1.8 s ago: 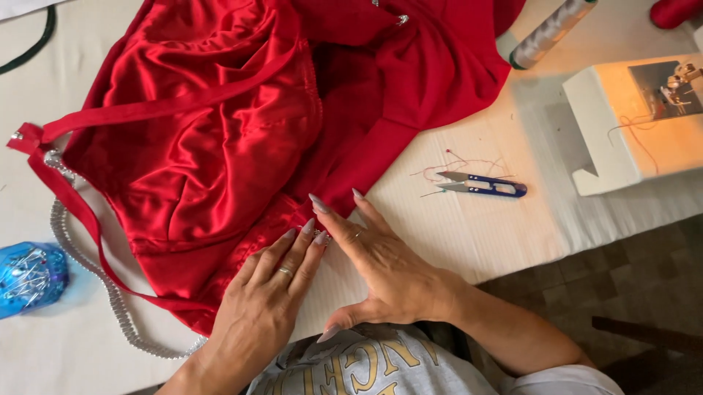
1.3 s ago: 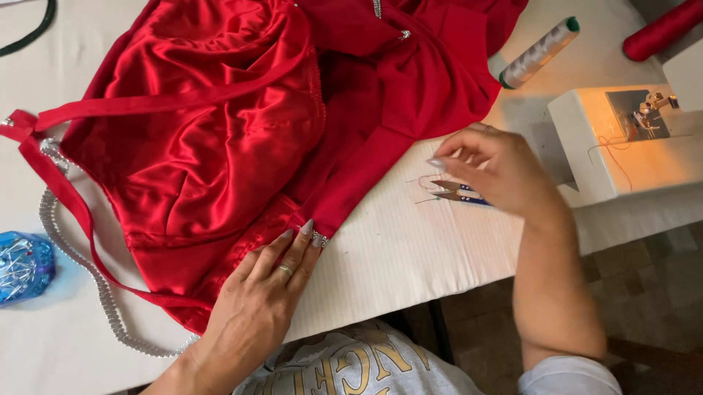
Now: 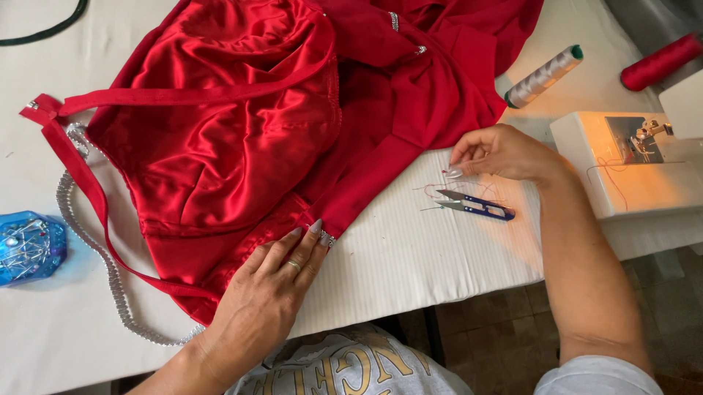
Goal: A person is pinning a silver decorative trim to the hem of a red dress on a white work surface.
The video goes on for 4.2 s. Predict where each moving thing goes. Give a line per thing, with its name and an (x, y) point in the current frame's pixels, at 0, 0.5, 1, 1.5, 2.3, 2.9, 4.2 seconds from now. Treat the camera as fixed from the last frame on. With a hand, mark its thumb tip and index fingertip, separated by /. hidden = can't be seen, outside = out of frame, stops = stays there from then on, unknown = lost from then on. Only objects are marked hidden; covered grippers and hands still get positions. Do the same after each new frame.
red-headed straight pin: (448, 173) (448, 176) (445, 180) (450, 164) (437, 160) (397, 163) (382, 239)
right hand: (458, 171)/(452, 166) (454, 170)/(450, 166) (452, 172)/(444, 169) (462, 153)/(460, 153) (441, 160)/(437, 153) (412, 167)/(407, 160) (394, 249)/(388, 232)

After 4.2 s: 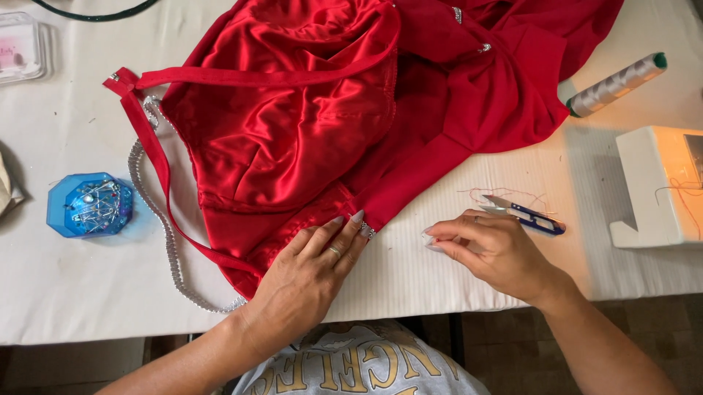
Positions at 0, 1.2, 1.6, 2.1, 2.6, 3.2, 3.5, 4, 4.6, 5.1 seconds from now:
red-headed straight pin: (426, 236) (381, 205) (355, 201) (356, 201) (359, 197) (400, 225) (408, 260) (399, 265) (394, 262) (391, 274)
left hand: (338, 270)/(365, 232) (339, 269)/(365, 231) (338, 268)/(365, 232) (352, 260)/(363, 248) (346, 266)/(373, 231) (343, 265)/(373, 231) (346, 267)/(372, 231) (343, 267)/(368, 232) stops
right hand: (435, 249)/(432, 231) (387, 204)/(386, 201) (359, 191)/(360, 188) (359, 191)/(361, 189) (363, 188)/(363, 185) (403, 217)/(404, 213) (401, 241)/(397, 225) (397, 262)/(400, 260) (398, 272)/(400, 260) (388, 313)/(383, 260)

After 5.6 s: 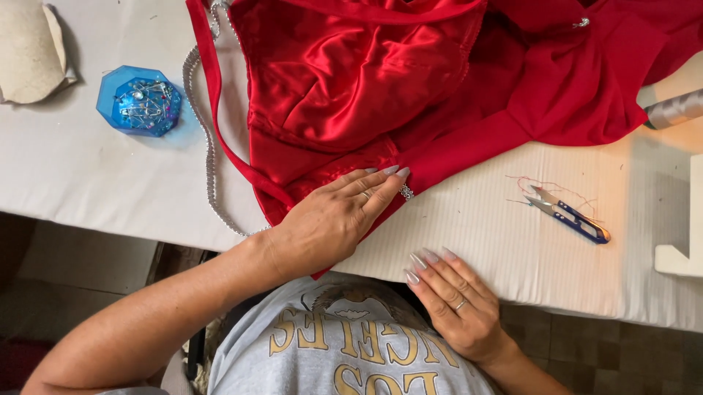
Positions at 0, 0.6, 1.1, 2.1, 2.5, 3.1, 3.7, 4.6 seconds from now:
red-headed straight pin: hidden hidden hidden hidden (429, 210) (416, 167) (402, 168) (404, 159)
left hand: (360, 208)/(400, 178) (362, 210)/(400, 181) (359, 210)/(401, 180) (380, 235)/(405, 167) (379, 229)/(402, 162) (359, 304)/(350, 251) (407, 262)/(398, 213) (409, 266)/(393, 198)
right hand: (418, 287)/(413, 282) (417, 294)/(416, 293) (422, 300)/(420, 300) (413, 287)/(419, 286) (453, 211)/(446, 207) (420, 152)/(411, 159) (417, 149)/(412, 158) (418, 143)/(414, 153)

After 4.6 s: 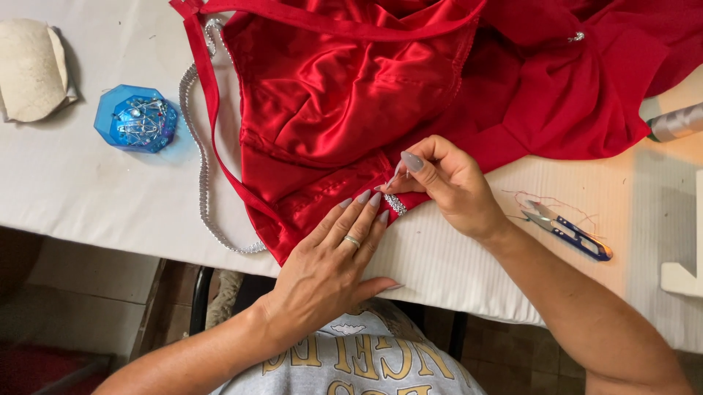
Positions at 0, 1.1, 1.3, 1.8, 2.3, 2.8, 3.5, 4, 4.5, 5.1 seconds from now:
red-headed straight pin: (395, 176) (398, 213) (391, 217) (397, 228) (395, 227) (392, 229) (396, 218) (399, 208) (399, 212) (397, 218)
left hand: (401, 284)/(386, 214) (399, 277)/(380, 212) (400, 277)/(380, 212) (398, 276)/(379, 212) (398, 272)/(381, 213) (400, 269)/(382, 208) (394, 251)/(376, 204) (376, 223)/(380, 206) stops
right hand: (410, 159)/(407, 169) (394, 210)/(406, 208) (390, 216)/(401, 213) (395, 235)/(420, 231) (403, 224)/(406, 245) (397, 228)/(399, 242) (404, 217)/(402, 234) (405, 203)/(405, 225) (402, 198)/(406, 220) (407, 215)/(412, 234)

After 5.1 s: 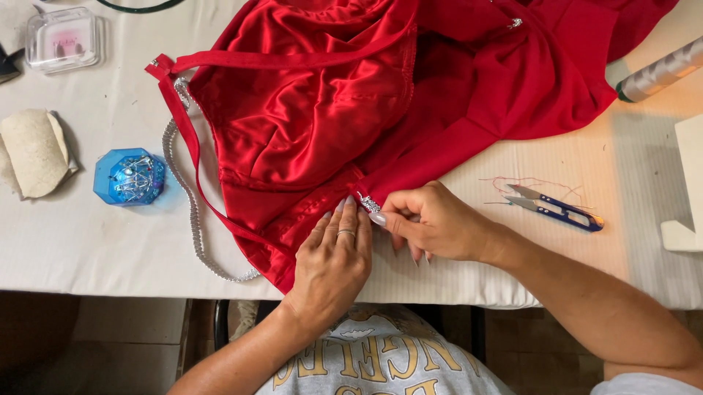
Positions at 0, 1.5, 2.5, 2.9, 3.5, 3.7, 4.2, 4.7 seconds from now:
left hand: (357, 229)/(361, 215) (358, 215)/(353, 210) (360, 214)/(355, 211) (364, 222)/(357, 209) (340, 314)/(339, 257) (305, 297)/(309, 278) (277, 294)/(274, 287) (292, 303)/(286, 294)
right hand: (382, 219)/(390, 236) (379, 232)/(377, 234) (370, 218)/(385, 236) (379, 219)/(364, 203) (393, 200)/(376, 200) (410, 234)/(381, 193) (323, 333)/(304, 249) (316, 344)/(302, 248)

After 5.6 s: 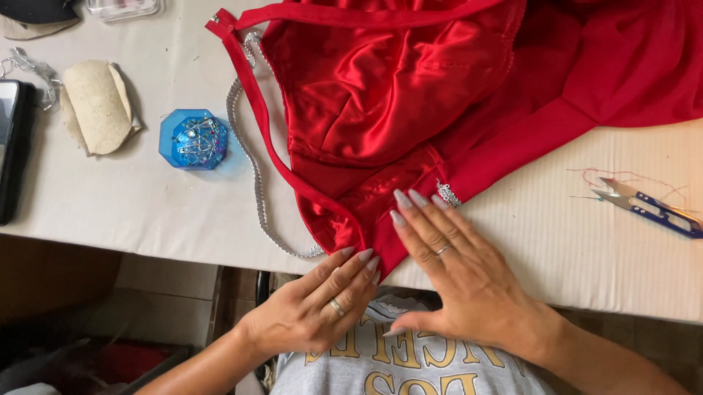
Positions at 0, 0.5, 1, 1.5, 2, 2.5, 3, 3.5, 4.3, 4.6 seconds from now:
thin silver pin: (585, 197) (585, 197) (585, 197) (585, 197) (588, 198) (555, 233) (519, 297) (526, 307) (562, 272) (543, 249)
left hand: (367, 299)/(378, 284) (419, 255)/(428, 238) (411, 262)/(433, 225) (390, 255)/(437, 231) (373, 247)/(440, 232) (373, 250)/(440, 229) (381, 248)/(443, 228) (378, 247)/(441, 229) (377, 248)/(436, 230) (377, 248)/(434, 231)
right hand: (386, 333)/(393, 216) (412, 274)/(429, 181) (406, 277)/(432, 178) (410, 283)/(437, 177) (635, 209)/(616, 191) (537, 305)/(568, 227) (526, 303)/(533, 299) (537, 302)/(550, 308) (600, 278)/(643, 279) (577, 251)/(608, 240)

